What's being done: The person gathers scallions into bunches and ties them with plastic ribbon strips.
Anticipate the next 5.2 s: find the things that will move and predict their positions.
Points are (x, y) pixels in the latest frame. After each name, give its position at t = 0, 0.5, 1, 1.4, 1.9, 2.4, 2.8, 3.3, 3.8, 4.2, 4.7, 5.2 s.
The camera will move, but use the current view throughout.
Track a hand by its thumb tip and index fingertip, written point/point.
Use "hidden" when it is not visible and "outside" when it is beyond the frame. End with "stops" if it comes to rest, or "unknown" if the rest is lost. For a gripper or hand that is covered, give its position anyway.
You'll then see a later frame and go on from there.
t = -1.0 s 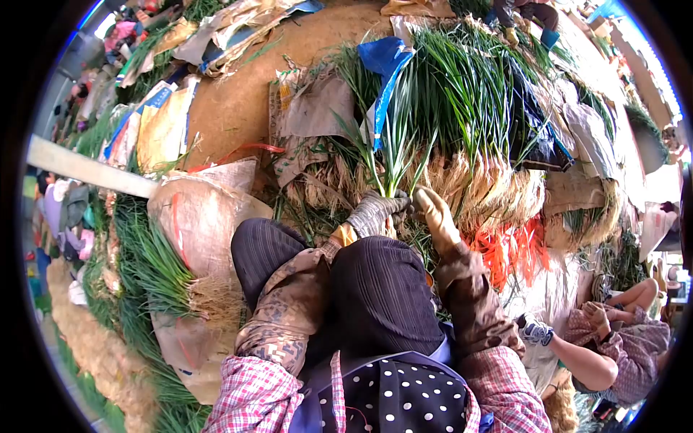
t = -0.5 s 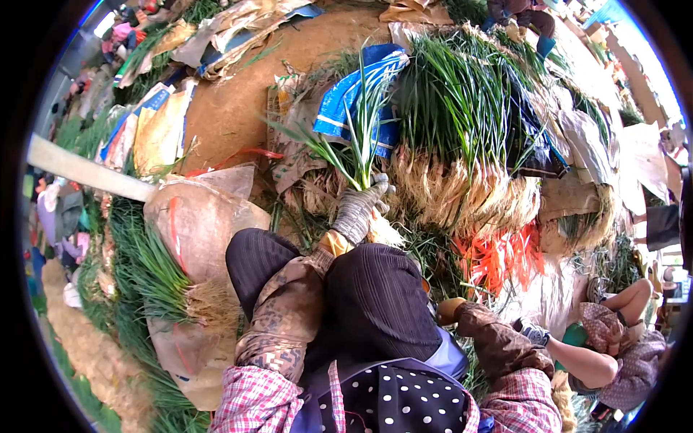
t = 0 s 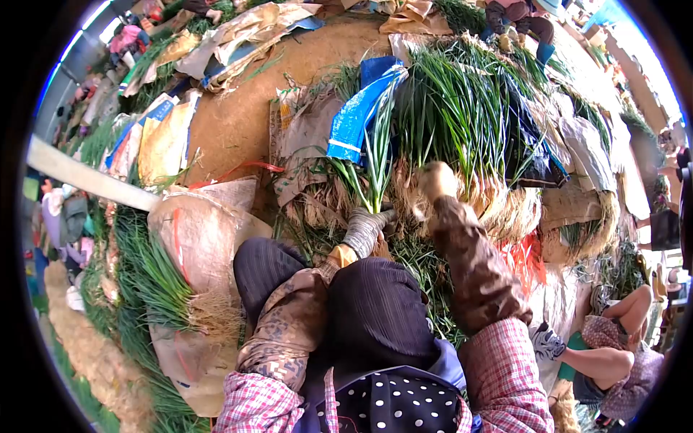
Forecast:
bunch of scallions: (375, 173) (381, 173) (383, 173) (388, 176) (371, 172) (381, 180) (385, 177) (398, 177) (405, 180) (425, 177) (413, 179) (391, 168)
left hand: (396, 214)/(389, 212) (398, 212)/(395, 212) (399, 215)/(391, 221) (397, 221)/(386, 224) (387, 215)/(382, 209) (394, 219)/(389, 217) (397, 219)/(391, 219) (407, 224)/(401, 219) (416, 227)/(411, 224) (426, 227)/(420, 217) (418, 223)/(412, 218) (408, 206)/(405, 205)
right hand: (417, 177)/(422, 179) (406, 254)/(412, 256) (426, 172)/(431, 178) (399, 209)/(403, 209) (408, 268)/(416, 264) (389, 238)/(389, 243) (405, 207)/(401, 208) (410, 220)/(408, 220) (463, 194)/(470, 197) (428, 222)/(432, 221) (426, 217)/(424, 219) (418, 243)/(422, 229)

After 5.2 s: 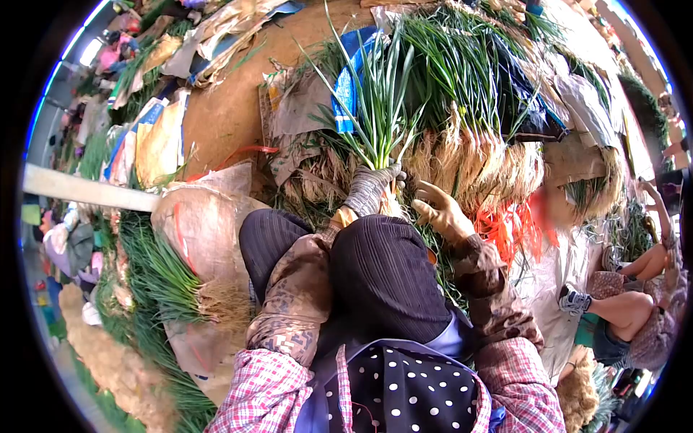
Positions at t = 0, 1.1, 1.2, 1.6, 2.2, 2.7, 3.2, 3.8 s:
bunch of scallions: (379, 130) (382, 126) (385, 128) (402, 134) (390, 123) (397, 130) (393, 130) (390, 121)
left hand: (401, 165)/(398, 166) (416, 169)/(412, 163) (418, 172)/(413, 167) (420, 179)/(415, 188) (415, 165)/(417, 153) (419, 171)/(418, 170) (414, 175)/(408, 176) (396, 172)/(387, 168)
right hand: (416, 204)/(420, 190) (462, 145)/(469, 151) (453, 159)/(459, 165) (422, 155)/(428, 159) (438, 179)/(442, 180) (426, 189)/(430, 191) (414, 153)/(412, 156) (419, 213)/(424, 213)

